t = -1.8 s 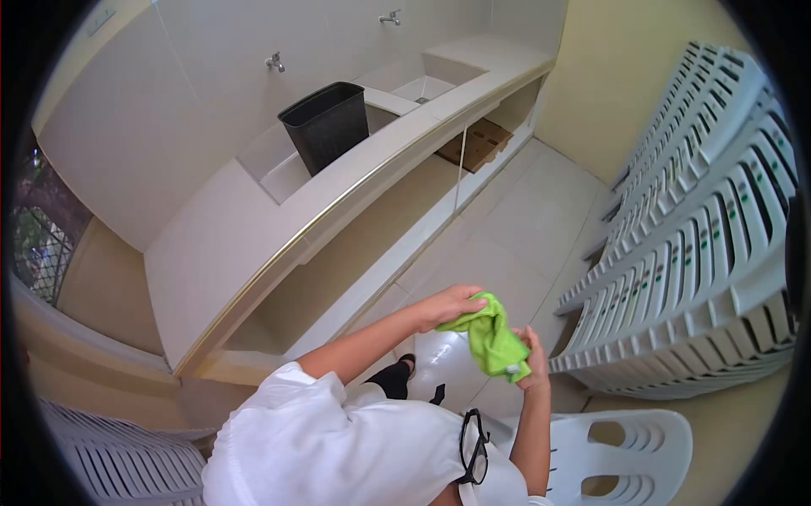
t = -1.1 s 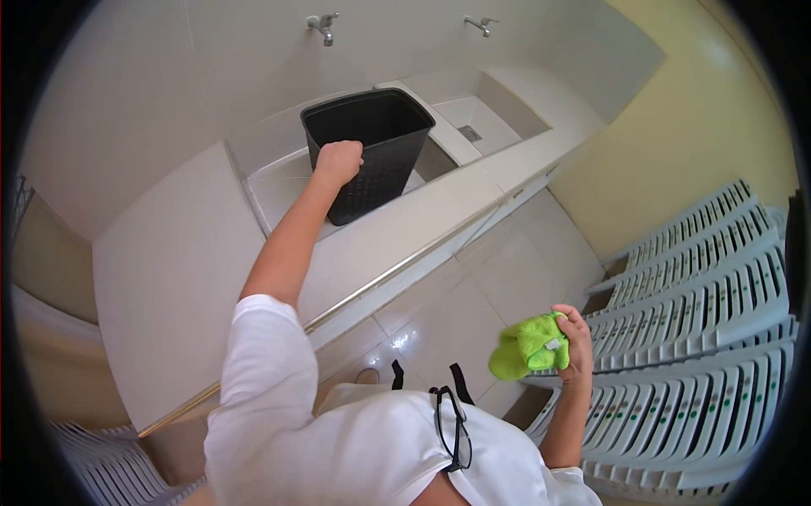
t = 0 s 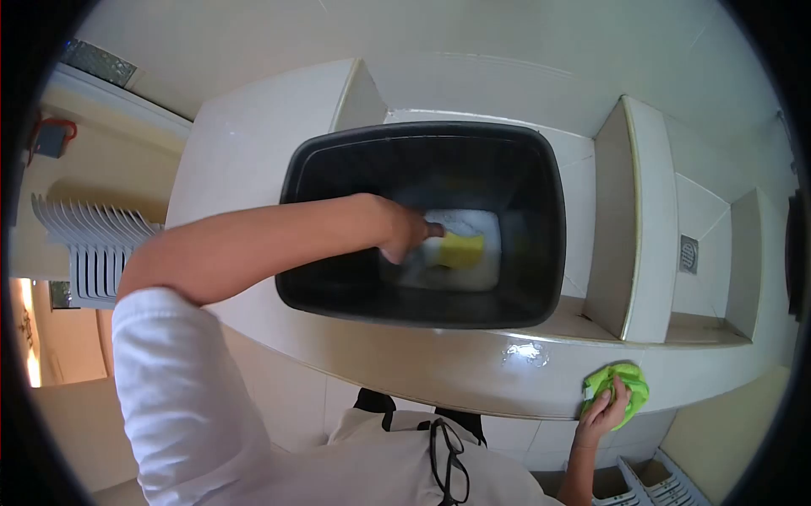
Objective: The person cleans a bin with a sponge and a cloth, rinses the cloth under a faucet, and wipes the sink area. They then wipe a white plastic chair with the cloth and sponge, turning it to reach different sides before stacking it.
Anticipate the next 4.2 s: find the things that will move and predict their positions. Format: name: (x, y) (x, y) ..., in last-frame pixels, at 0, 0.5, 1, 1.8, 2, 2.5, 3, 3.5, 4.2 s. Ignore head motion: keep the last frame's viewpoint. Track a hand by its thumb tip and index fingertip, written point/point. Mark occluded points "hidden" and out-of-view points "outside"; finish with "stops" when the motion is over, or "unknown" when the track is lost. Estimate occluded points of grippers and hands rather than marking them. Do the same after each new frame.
green cloth: (616, 388) (615, 387) (617, 389) (616, 390) (617, 389) (617, 401) (608, 416) stops
yellow and green sponge: (461, 249) (459, 239) (457, 228) (448, 223) (422, 237) (421, 228) (418, 213) (400, 191) (371, 195)
left hand: (400, 258)/(441, 232) (449, 261)/(468, 262) (471, 221)/(474, 228) (441, 238)/(444, 220) (419, 274)/(439, 247) (450, 275)/(447, 277) (435, 220)/(444, 208) (422, 166)/(411, 177) (315, 124)/(412, 175)

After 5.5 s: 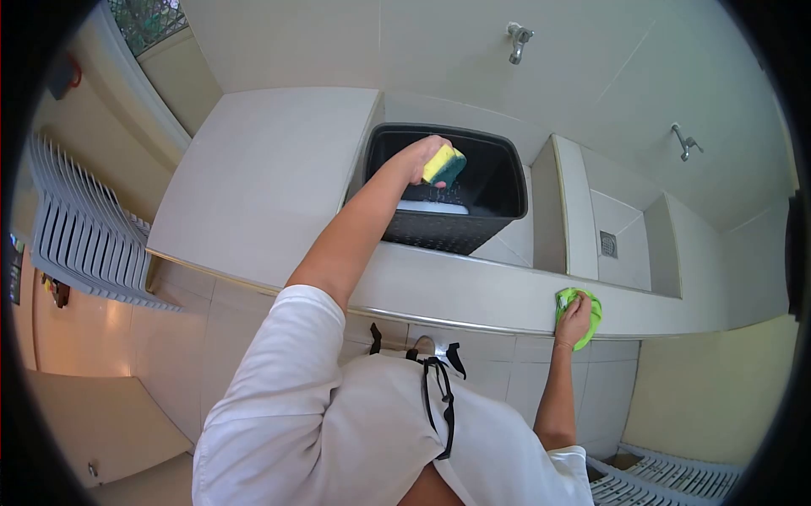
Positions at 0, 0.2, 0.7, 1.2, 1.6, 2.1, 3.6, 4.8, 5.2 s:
black plastic bin: (446, 190) (446, 190) (446, 190) (439, 186) (427, 176) (421, 162) hidden (391, 163) (391, 163)
green cloth: (579, 314) (579, 315) (580, 317) (577, 312) (497, 261) (460, 249) hidden (574, 186) (572, 192)
yellow and green sponge: (444, 166) (442, 168) (426, 180) (408, 181) (413, 163) (415, 129) hidden (397, 138) (400, 142)
left hand: (455, 148)/(457, 156) (452, 160)/(457, 139) (430, 176)/(426, 154) (410, 176)/(411, 166) (413, 161)/(421, 149) (397, 129)/(421, 120) unknown
right hand: (578, 297)/(579, 290) (579, 297)/(580, 291) (578, 297)/(579, 292) (575, 276)/(580, 272) (486, 242)/(500, 208) (460, 214)/(462, 222) unknown

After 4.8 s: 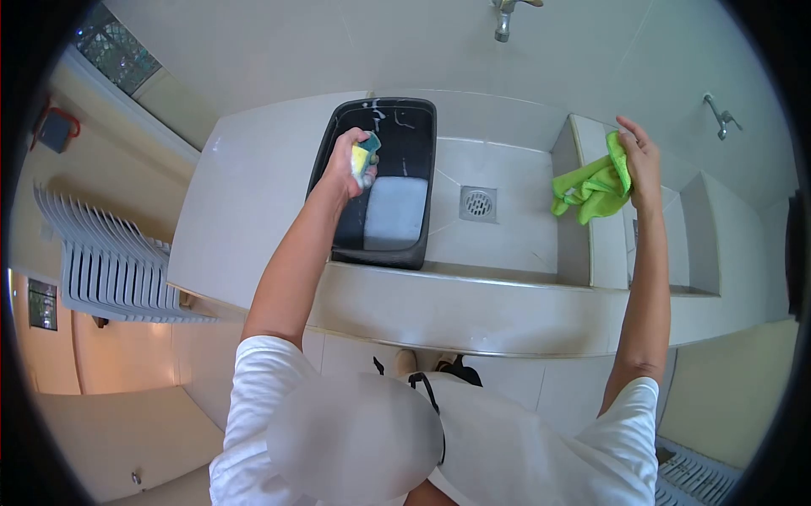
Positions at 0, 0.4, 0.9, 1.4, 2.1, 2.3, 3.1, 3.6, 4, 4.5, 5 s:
green cloth: (596, 186) (593, 196) (509, 136) (486, 140) (489, 127) (496, 136) (500, 110) (483, 142) (493, 136) (502, 128) (479, 145)
yellow and green sponge: (364, 158) (371, 161) (384, 159) (391, 164) (260, 161) (273, 220) (272, 228) stops
left hand: (368, 132)/(372, 140) (374, 131)/(374, 140) (394, 154)/(382, 146) (400, 162)/(386, 144) (271, 151)/(256, 139) (276, 208)/(261, 196) (463, 114)/(464, 125) (472, 111)/(491, 107) (480, 127)/(480, 126) (490, 133)/(474, 128) (458, 121)/(473, 120)
right hand: (621, 128)/(615, 115) (618, 138)/(610, 127) (515, 107)/(511, 92) (486, 94)/(484, 99) (498, 107)/(491, 97) (504, 113)/(494, 100) (484, 81)/(480, 80) (485, 107)/(488, 112) (489, 100)/(482, 103) (510, 96)/(506, 89) (486, 132)/(485, 145)

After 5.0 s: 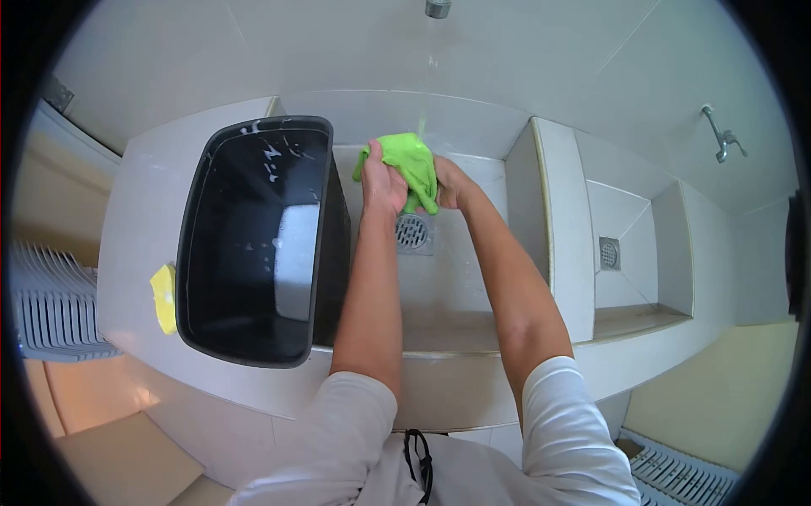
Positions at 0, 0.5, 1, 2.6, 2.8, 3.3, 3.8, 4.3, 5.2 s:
green cloth: (405, 166) (411, 155) (411, 135) (383, 193) (414, 170) (395, 149) (411, 165) (421, 151) (385, 174)
left hand: (373, 137)/(397, 133) (391, 146)/(413, 139) (382, 137)/(406, 134) (391, 170)/(393, 170) (383, 135)/(402, 140) (360, 141)/(371, 134) (392, 146)/(406, 133) (390, 134)/(405, 128) (380, 159)/(393, 163)
right hand: (416, 147)/(416, 161) (384, 139)/(398, 146) (397, 130)/(409, 137) (385, 176)/(394, 181) (433, 140)/(433, 150) (413, 108)/(397, 121) (400, 119)/(418, 132) (420, 117)/(433, 118) (373, 160)/(392, 168)

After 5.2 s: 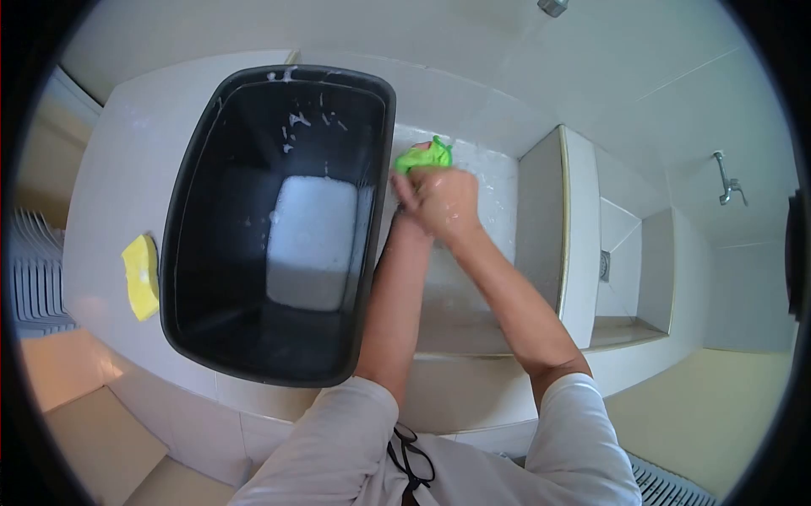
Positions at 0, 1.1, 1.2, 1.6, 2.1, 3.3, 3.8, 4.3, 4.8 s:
green cloth: (424, 158) (433, 165) (429, 167) (442, 143) (450, 166) (440, 166) (467, 154) (510, 135) (525, 268)
left hand: (418, 141)/(434, 148) (432, 133)/(453, 130) (409, 152)/(430, 144) (391, 141)/(416, 139) (438, 135)/(460, 128) (431, 131)/(456, 126) (487, 128)/(469, 116) (523, 145)/(501, 126) (511, 219)/(496, 217)
right hand: (418, 141)/(433, 153) (428, 132)/(444, 153) (417, 142)/(436, 160) (467, 92)/(454, 96) (447, 115)/(453, 130) (439, 128)/(448, 146) (611, 41)/(619, 22) (618, 30)/(608, 27) (548, 286)/(558, 265)

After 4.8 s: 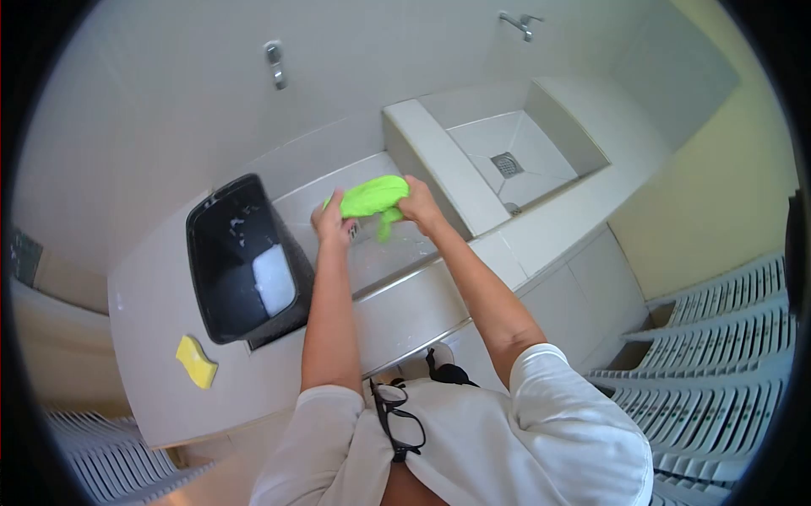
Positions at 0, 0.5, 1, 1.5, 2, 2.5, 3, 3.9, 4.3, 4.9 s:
green cloth: (374, 200) (417, 195) (421, 193) (456, 177) (409, 230) (365, 281) (368, 273) (370, 273) (370, 274) hidden
left hand: (340, 184)/(341, 191) (362, 178)/(377, 172) (391, 176)/(395, 174) (460, 156)/(458, 170) (448, 192)/(430, 205) (364, 270)/(358, 277) (367, 270)/(364, 276) stops
right hand: (392, 197)/(390, 183) (425, 211)/(419, 191) (439, 167)/(425, 161) (441, 219)/(447, 218) (373, 251)/(384, 250) (513, 154)/(498, 148) (516, 173)/(506, 176) (532, 146)/(517, 148) (538, 109)/(539, 97) unknown

